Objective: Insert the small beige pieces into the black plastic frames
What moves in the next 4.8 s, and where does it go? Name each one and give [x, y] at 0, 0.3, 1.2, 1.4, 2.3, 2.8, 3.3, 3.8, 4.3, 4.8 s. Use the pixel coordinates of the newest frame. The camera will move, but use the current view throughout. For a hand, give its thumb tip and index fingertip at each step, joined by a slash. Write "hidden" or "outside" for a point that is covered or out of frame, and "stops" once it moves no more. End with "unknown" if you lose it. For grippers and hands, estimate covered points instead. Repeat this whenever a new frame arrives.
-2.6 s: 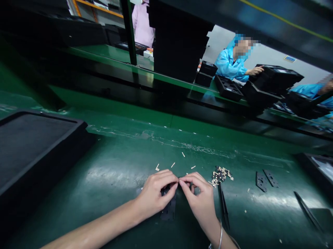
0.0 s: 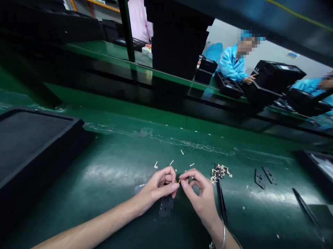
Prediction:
small black and beige piece: [180, 181] [181, 181] [178, 177] [178, 178] [191, 175] [183, 183] [180, 183] stops
black plastic frame: [166, 205] [166, 205] [166, 205] [166, 205] [174, 193] [172, 194] [171, 193] stops
left hand: [180, 184]/[174, 184] [181, 185]/[173, 186] [177, 177]/[175, 185] [178, 180]/[177, 189] [182, 190]/[175, 185] [176, 187]/[178, 176] [174, 190]/[178, 179] stops
right hand: [184, 182]/[181, 180] [185, 179]/[184, 184] [183, 180]/[181, 181] [181, 180]/[181, 184] [193, 178]/[193, 180] [185, 187]/[185, 188] [183, 189]/[181, 189] [181, 190]/[180, 191] [182, 189]/[181, 188] [182, 188]/[179, 187]

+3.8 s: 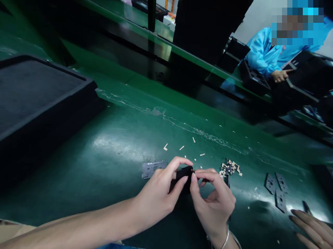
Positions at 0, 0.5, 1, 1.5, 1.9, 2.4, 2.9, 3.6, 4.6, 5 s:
small black and beige piece: [194, 172] [194, 172] [193, 171] [193, 171] [194, 171] [194, 171] [193, 171] [193, 171] [192, 173] [202, 171]
black plastic frame: [183, 180] [183, 180] [183, 179] [182, 179] [182, 179] [182, 179] [182, 179] [182, 180] [185, 187] [186, 184]
left hand: [186, 178]/[192, 168] [186, 178]/[192, 167] [184, 178]/[192, 167] [184, 178]/[192, 168] [184, 178]/[192, 168] [184, 177]/[191, 168] [184, 178]/[192, 168] [184, 178]/[192, 168] [192, 175]/[190, 177] [191, 175]/[193, 156]
right hand: [194, 179]/[195, 180] [195, 178]/[196, 177] [195, 177]/[194, 176] [194, 178]/[195, 177] [194, 178]/[195, 178] [194, 178]/[195, 178] [194, 178]/[194, 177] [194, 178]/[194, 177] [195, 177]/[195, 177] [204, 174]/[203, 179]

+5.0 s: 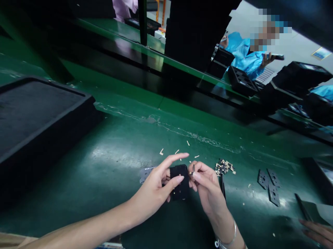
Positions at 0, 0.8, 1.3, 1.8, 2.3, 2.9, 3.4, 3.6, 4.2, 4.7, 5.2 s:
black plastic frame: [179, 183] [176, 179] [176, 179] [176, 180] [176, 180] [177, 181] [177, 181] [176, 180] [180, 184] [181, 189] [184, 190]
left hand: [184, 174]/[185, 158] [180, 177]/[188, 166] [179, 177]/[188, 167] [180, 178]/[189, 167] [180, 179]/[190, 167] [180, 179]/[191, 168] [179, 179]/[190, 168] [180, 178]/[190, 169] [185, 178]/[182, 170] [188, 184]/[187, 180] [190, 184]/[185, 177]
right hand: [195, 172]/[195, 177] [188, 178]/[189, 178] [187, 176]/[188, 177] [187, 176]/[187, 178] [187, 175]/[188, 176] [187, 174]/[188, 175] [187, 174]/[189, 174] [187, 172]/[191, 172] [190, 172]/[190, 173] [189, 178]/[191, 180] [194, 179]/[193, 182]

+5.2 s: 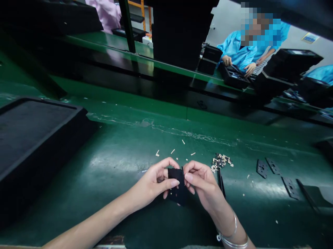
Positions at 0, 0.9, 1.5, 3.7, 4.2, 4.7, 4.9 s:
black plastic frame: [177, 186] [172, 173] [171, 176] [154, 148] [154, 148] [156, 149] [157, 151]
left hand: [181, 180]/[178, 174] [176, 167]/[184, 161] [180, 181]/[180, 168] [150, 132]/[169, 133] [150, 133]/[171, 139] [153, 135]/[165, 132] [156, 137]/[167, 135]
right hand: [185, 174]/[185, 177] [175, 181]/[176, 182] [181, 175]/[182, 174] [220, 110]/[222, 108] unknown

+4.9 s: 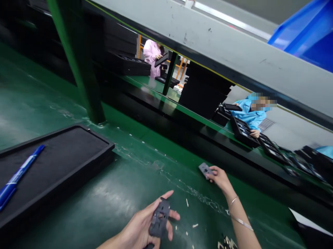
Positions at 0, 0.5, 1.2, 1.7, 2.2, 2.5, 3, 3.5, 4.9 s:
black plastic frame: [160, 219] outside outside outside outside outside outside outside outside
black plastic frame: [206, 171] [188, 208] stops
left hand: [165, 201]/[174, 195] outside outside outside outside outside outside outside outside
right hand: [207, 175]/[208, 172] outside outside outside outside outside outside outside outside

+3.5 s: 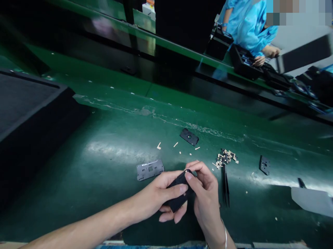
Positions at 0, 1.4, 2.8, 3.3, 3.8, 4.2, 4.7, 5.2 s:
black plastic frame: [179, 191] [186, 177] [222, 171] [266, 165] [289, 161] [289, 161] hidden hidden
black plastic frame: [265, 165] [265, 165] [265, 165] [265, 165] [263, 167] [238, 152] [213, 147] [214, 141]
left hand: [191, 183]/[200, 185] [185, 176]/[194, 178] [185, 185]/[193, 164] unknown
right hand: [188, 172]/[189, 176] [193, 178]/[186, 176] [236, 162]/[227, 165] unknown

